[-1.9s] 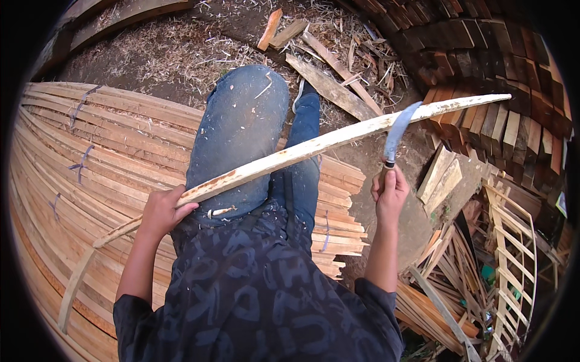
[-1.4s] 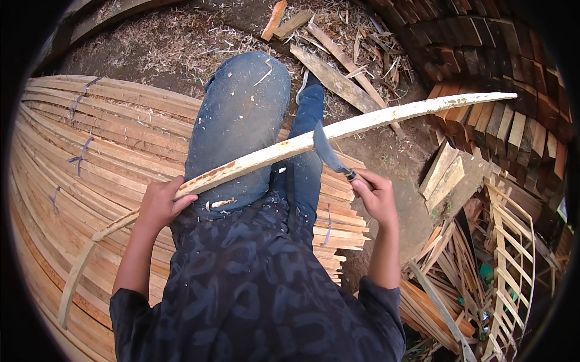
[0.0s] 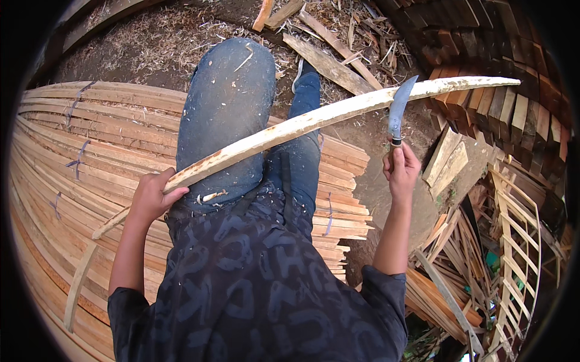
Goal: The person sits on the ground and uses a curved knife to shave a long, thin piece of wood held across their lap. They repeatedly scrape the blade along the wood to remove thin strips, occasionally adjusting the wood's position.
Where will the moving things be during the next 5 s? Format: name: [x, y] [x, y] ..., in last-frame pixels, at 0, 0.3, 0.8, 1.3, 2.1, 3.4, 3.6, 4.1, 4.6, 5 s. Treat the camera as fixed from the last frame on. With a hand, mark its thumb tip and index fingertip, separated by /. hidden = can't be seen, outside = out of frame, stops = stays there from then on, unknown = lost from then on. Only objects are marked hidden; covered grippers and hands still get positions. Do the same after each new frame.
long thin tapered wooden stick: [292, 128] [297, 121] [294, 120] [296, 120] [277, 132] [291, 141] [288, 140] [285, 143] [283, 146] [279, 149]
curved knife with wooden handle: [395, 129] [376, 128] [327, 143] [346, 134] [325, 144] [318, 161] [403, 149] [368, 150] [342, 158] [364, 155]
left hand: [186, 190]/[172, 177] [187, 189]/[173, 177] [188, 186]/[174, 170] [190, 186]/[177, 173] [196, 186]/[182, 175] [195, 189]/[180, 185] [194, 188]/[180, 184] [195, 189]/[181, 184] [196, 188]/[182, 184] [200, 187]/[184, 181]
right hand: [397, 145]/[389, 136] [383, 148]/[374, 137] [356, 156]/[353, 141] [337, 162]/[337, 146] [330, 165]/[328, 150] [343, 177]/[340, 162] [385, 167]/[384, 152] [358, 171]/[358, 155] [349, 175]/[347, 159] [344, 181]/[346, 163]

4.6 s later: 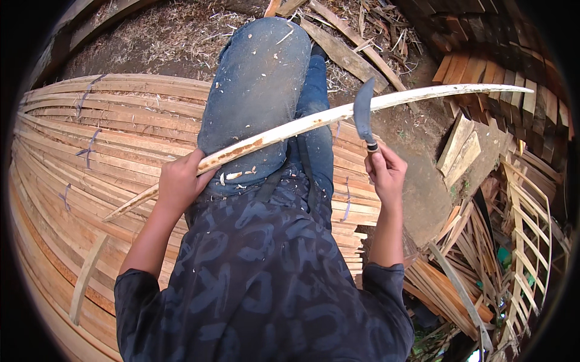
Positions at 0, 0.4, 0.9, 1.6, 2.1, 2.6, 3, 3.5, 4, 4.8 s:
curved knife with wooden handle: [366, 134] [388, 129] [399, 151] [357, 155] [431, 157] [392, 147] [400, 151] [321, 167] [422, 150] [422, 146]
right hand: [373, 151]/[370, 135] [370, 155]/[370, 137] [390, 173]/[386, 156] [351, 178]/[346, 165] [405, 173]/[402, 155] [384, 171]/[381, 154] [390, 170]/[381, 155] [337, 184]/[339, 166] [406, 169]/[408, 151] [416, 168]/[407, 151]

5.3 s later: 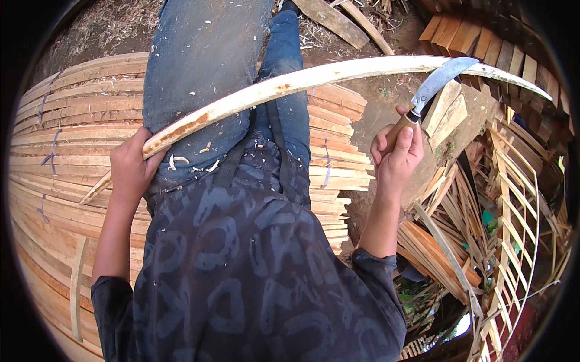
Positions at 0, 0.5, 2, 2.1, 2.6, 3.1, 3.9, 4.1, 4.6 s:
long thin tapered wooden stick: [270, 89] [272, 89] [280, 91] [284, 93] [285, 96] [283, 93] [281, 82] [278, 89] [291, 72]
curved knife with wooden handle: [420, 101] [462, 113] [316, 122] [376, 115] [420, 116] [348, 124] [364, 98] [435, 108] [366, 93]
left hand: [163, 145]/[149, 144] [163, 146]/[148, 145] [168, 153]/[152, 145] [168, 153]/[153, 146] [169, 156]/[153, 147] [176, 154]/[154, 141] [167, 147]/[153, 143] [168, 148]/[154, 143] [165, 145]/[152, 142]
right hand: [421, 130]/[405, 110] [452, 134]/[438, 112] [318, 142]/[331, 132] [359, 132]/[369, 127] [398, 130]/[408, 124] [345, 140]/[359, 131] [368, 113]/[381, 107] [417, 119]/[425, 116] [364, 108]/[380, 102]

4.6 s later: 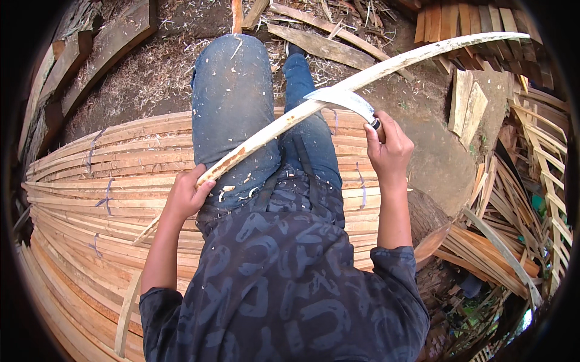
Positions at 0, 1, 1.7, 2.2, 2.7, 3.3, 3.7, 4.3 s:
long thin tapered wooden stick: [304, 110] [292, 131] [297, 109] [301, 105] [305, 90] [306, 78] [309, 63] [300, 64]
curved knife with wooden handle: [363, 110] [381, 122] [345, 120] [404, 94] [389, 87] [353, 90] [345, 87] [408, 58]
left hand: [214, 182]/[202, 182] [230, 185]/[208, 180] [227, 172]/[206, 166] [228, 170]/[206, 163] [224, 170]/[205, 161] [224, 164]/[206, 157] [218, 162]/[203, 154] [217, 163]/[199, 159]
right hand: [365, 123]/[377, 114] [374, 135]/[363, 143] [346, 135]/[361, 131] [401, 109]/[412, 115] [377, 104]/[395, 114] [360, 103]/[380, 114] [354, 97]/[373, 107] [391, 79]/[405, 94]

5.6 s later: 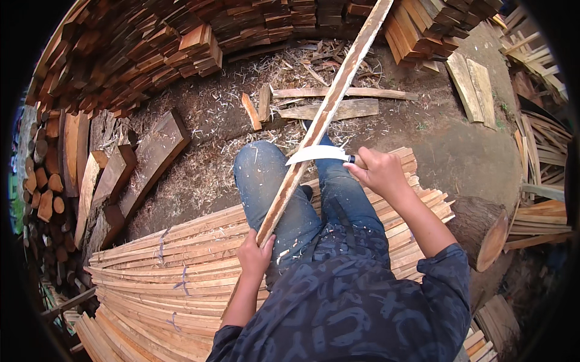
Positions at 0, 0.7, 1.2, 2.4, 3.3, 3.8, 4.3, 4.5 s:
long thin tapered wooden stick: [314, 136] [308, 130] [307, 128] [309, 125] [301, 122] [299, 126] [305, 123] [305, 124]
curved knife with wooden handle: [338, 154] [338, 152] [330, 150] [371, 115] [410, 100] [329, 138] [422, 64] [376, 113]
left hand: [275, 235]/[259, 238] [263, 236]/[251, 242] [265, 231]/[257, 228] [269, 226]/[263, 222] [268, 222]/[263, 217] [269, 220]/[258, 222] stops
right hand: [350, 161]/[369, 161] [344, 165]/[361, 173] [337, 163]/[354, 169] [376, 127]/[392, 136] [412, 109]/[420, 127] [334, 150]/[350, 155] [417, 78]/[425, 96] [381, 123]/[395, 133]

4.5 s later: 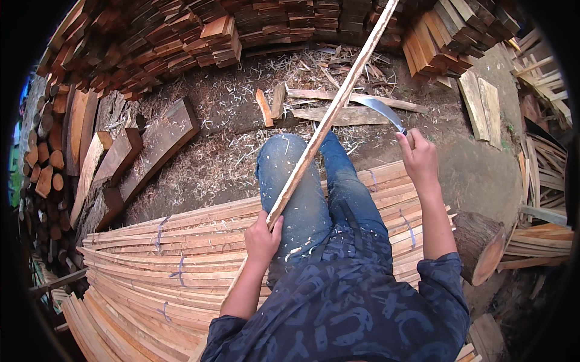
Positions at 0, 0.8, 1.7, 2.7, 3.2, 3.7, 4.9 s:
long thin tapered wooden stick: [325, 125] [331, 123] [349, 139] [336, 145] [333, 148] [332, 152] [328, 152]
curved knife with wooden handle: [396, 121] [417, 63] [419, 55] [391, 83] [386, 96] [414, 55] [378, 110]
left hand: [281, 217]/[269, 221] [282, 219]/[270, 221] [285, 229]/[271, 227] [285, 225]/[271, 225] stops
right hand: [401, 131]/[412, 143] [420, 79]/[407, 82] [430, 62]/[417, 68] [401, 99]/[394, 110] [394, 106]/[385, 110] [417, 75]/[405, 78] [387, 116]/[383, 123]

